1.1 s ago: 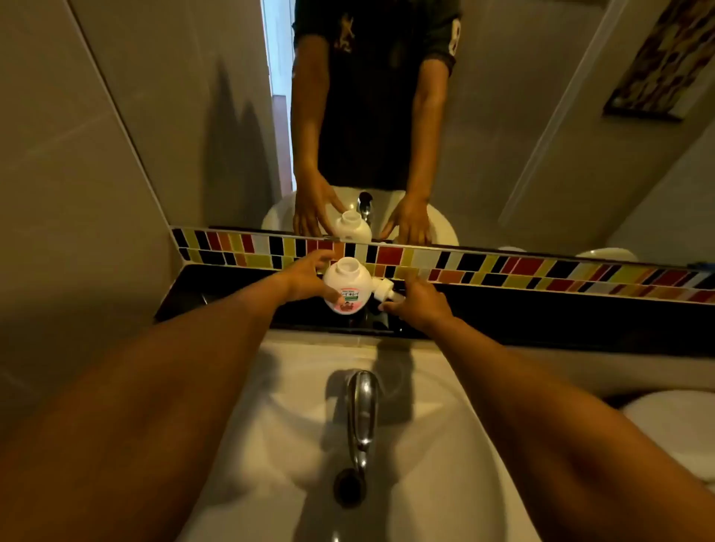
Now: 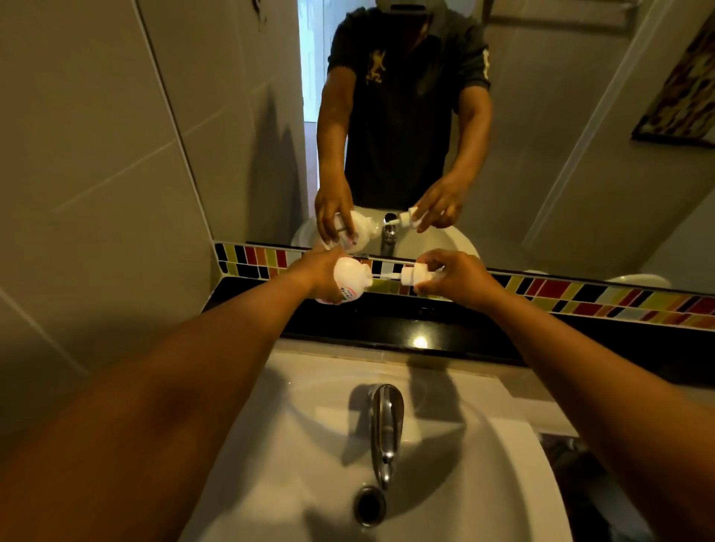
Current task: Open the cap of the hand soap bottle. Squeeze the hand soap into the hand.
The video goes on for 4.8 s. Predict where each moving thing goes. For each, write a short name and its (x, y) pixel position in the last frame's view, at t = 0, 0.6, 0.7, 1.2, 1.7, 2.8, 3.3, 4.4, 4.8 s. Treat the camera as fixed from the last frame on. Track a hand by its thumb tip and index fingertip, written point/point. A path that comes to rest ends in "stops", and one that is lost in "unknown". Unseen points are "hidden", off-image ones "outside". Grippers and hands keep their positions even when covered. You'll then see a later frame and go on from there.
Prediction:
white hand soap bottle with pink label: (345, 279) (366, 286) (367, 286) (384, 284) (382, 288) (384, 282) (385, 280) (392, 284) (398, 283)
white soap pump cap: (422, 275) (411, 277) (410, 278) (420, 249) (417, 249) (423, 244) (426, 244) (436, 248) (443, 242)
left hand: (343, 301)/(348, 256) (363, 307)/(369, 266) (368, 307)/(373, 267) (392, 300)/(384, 268) (385, 299)/(385, 276) (391, 296)/(386, 271) (391, 295)/(386, 268) (396, 295)/(397, 273) (401, 291)/(401, 274)
right hand: (416, 289)/(417, 262) (404, 296)/(401, 264) (402, 296)/(403, 264) (408, 255)/(422, 238) (405, 267)/(400, 250) (403, 260)/(405, 254) (402, 256)/(405, 258) (412, 262)/(414, 262) (417, 247)/(421, 257)

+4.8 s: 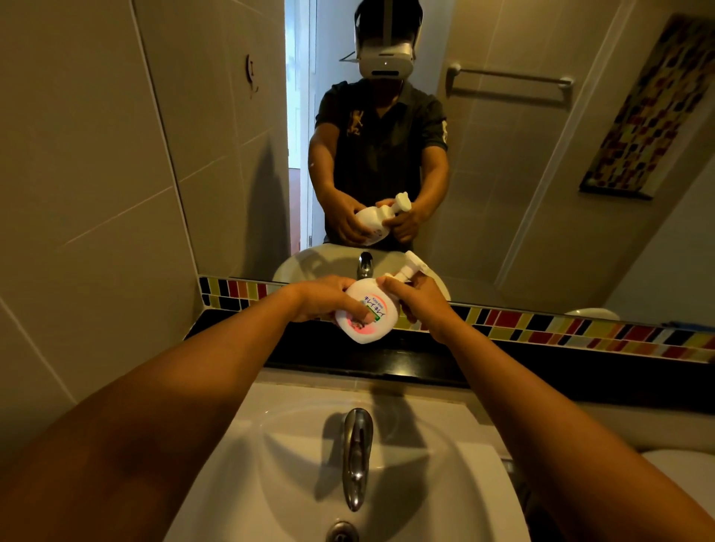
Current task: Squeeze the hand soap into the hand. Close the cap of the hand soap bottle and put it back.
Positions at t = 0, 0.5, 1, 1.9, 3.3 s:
white hand soap bottle with pink label: (366, 311) (367, 314) (377, 318) (370, 323) (365, 327)
white soap pump cap: (403, 274) (404, 277) (409, 284) (385, 290) (370, 300)
left hand: (368, 317)/(369, 303) (376, 324)/(375, 304) (383, 332)/(376, 307) (366, 337)/(368, 313) (357, 343)/(357, 322)
right hand: (381, 279)/(385, 287) (377, 279)/(385, 286) (382, 287)/(391, 292) (378, 333)/(381, 311) (373, 339)/(379, 317)

